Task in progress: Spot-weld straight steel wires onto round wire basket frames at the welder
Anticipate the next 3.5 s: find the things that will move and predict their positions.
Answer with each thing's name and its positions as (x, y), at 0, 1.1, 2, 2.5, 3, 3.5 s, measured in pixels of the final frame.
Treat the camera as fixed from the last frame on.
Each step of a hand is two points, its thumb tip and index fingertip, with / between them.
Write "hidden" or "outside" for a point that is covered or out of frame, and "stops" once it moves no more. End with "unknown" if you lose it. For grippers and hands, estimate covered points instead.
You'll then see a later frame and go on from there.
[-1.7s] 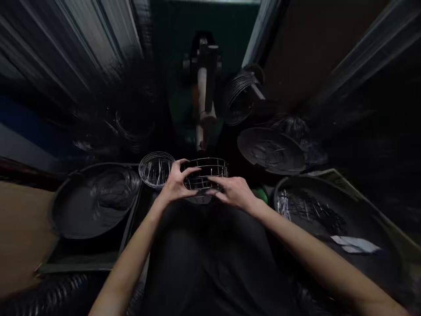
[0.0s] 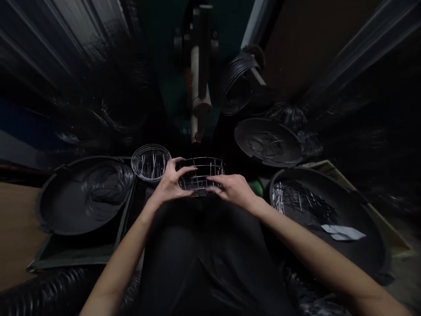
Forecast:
round wire grid basket frame: (201, 176) (197, 159) (195, 147) (190, 155) (197, 166) (198, 159)
left hand: (193, 189)/(195, 169) (191, 165)/(189, 145) (186, 150)/(173, 122) (176, 168)/(157, 143) (187, 179)/(190, 155) (189, 168)/(192, 146)
right hand: (209, 186)/(206, 178) (203, 160)/(197, 157) (224, 139)/(219, 144) (240, 202)/(237, 190) (199, 178)/(196, 168) (203, 165)/(198, 160)

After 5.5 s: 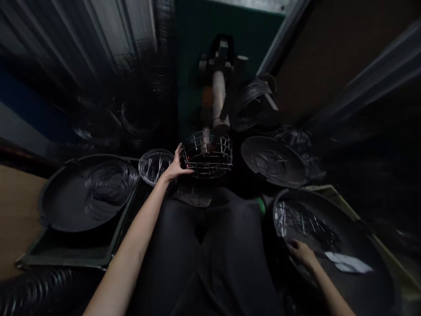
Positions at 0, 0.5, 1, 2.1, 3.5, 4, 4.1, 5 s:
round wire grid basket frame: (207, 155) (208, 148) (200, 173) (209, 167) (204, 157) (195, 169) (196, 172) (207, 165)
left hand: (192, 169)/(178, 142) (193, 164)/(182, 142) (190, 189)/(179, 157) (198, 178)/(201, 155) (188, 165)/(173, 141) (184, 181)/(180, 156) (186, 183)/(185, 159) (199, 174)/(202, 153)
right hand: (281, 237)/(281, 239) (292, 232)/(294, 234) (286, 222)/(289, 215) (213, 174)/(208, 172) (248, 195)/(243, 203) (217, 195)/(215, 190) (206, 188)/(206, 188) (213, 171)/(208, 165)

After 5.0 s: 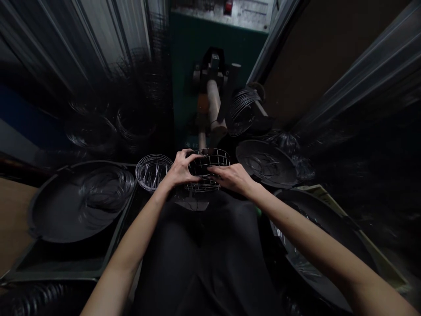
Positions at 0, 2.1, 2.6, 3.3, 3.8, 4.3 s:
round wire grid basket frame: (208, 169) (205, 160) (205, 172) (211, 199) (204, 199) hidden
wire ring assembly with welded struts: hidden hidden (193, 162) (144, 171) (154, 169) (156, 172)
left hand: (200, 178)/(203, 158) (187, 140)/(189, 139) (199, 171)/(205, 171) (132, 166)/(135, 166) (156, 177)/(155, 174) (169, 189)/(178, 181)

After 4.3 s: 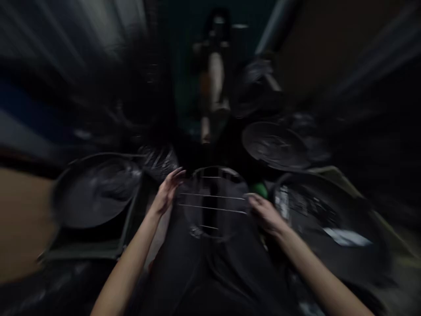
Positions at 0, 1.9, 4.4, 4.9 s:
left hand: (170, 176)/(179, 168) (169, 183)/(182, 174) (131, 190)/(128, 191) (125, 193)/(121, 194)

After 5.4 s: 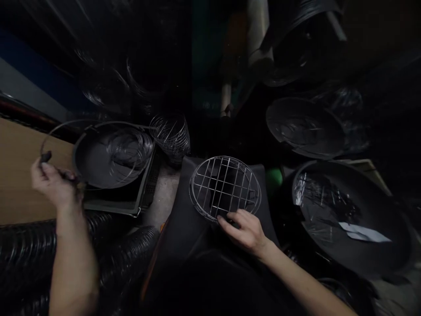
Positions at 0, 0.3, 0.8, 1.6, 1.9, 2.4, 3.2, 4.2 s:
thin steel wire ring: (92, 154) (211, 171) (225, 189) (229, 191) (229, 188) (228, 192) (229, 187) (221, 191)
left hand: (57, 161)/(64, 155) (181, 149)/(184, 145) (213, 162)/(216, 156) (212, 165)/(215, 161) (212, 165)/(215, 161) (208, 157)/(211, 153) (217, 164)/(219, 158) (212, 163)/(214, 155)
right hand: (223, 219)/(218, 221) (263, 206)/(258, 197) (264, 198)/(258, 190) (234, 228)/(247, 210) (230, 224)/(251, 209) (251, 219)/(256, 206) (263, 204)/(263, 193) (249, 215)/(251, 197)

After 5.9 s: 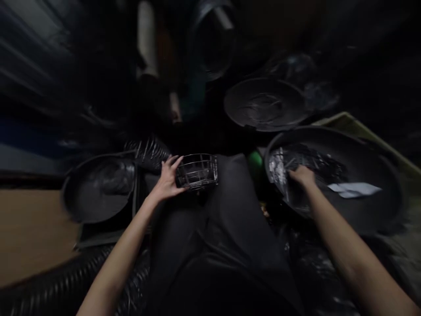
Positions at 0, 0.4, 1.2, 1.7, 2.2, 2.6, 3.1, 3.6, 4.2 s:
round wire grid basket frame: (195, 172) (192, 174) (186, 163) (178, 156) (174, 141) (170, 137) (168, 136) (167, 132) (170, 130)
left hand: (187, 190)/(179, 159) (186, 188)/(179, 159) (181, 178)/(176, 154) (172, 172)/(167, 151) (167, 155)/(162, 133) (165, 151)/(160, 129) (164, 142)/(158, 121) (162, 131)/(157, 111) (156, 148)/(139, 133)
right hand: (285, 169)/(288, 172) (309, 179)/(317, 179) (206, 177)/(207, 176) (183, 168)/(176, 163) (178, 149)/(170, 146) (174, 144)/(166, 139) (175, 129)/(181, 131) (172, 117)/(178, 119) (223, 185)/(223, 187)

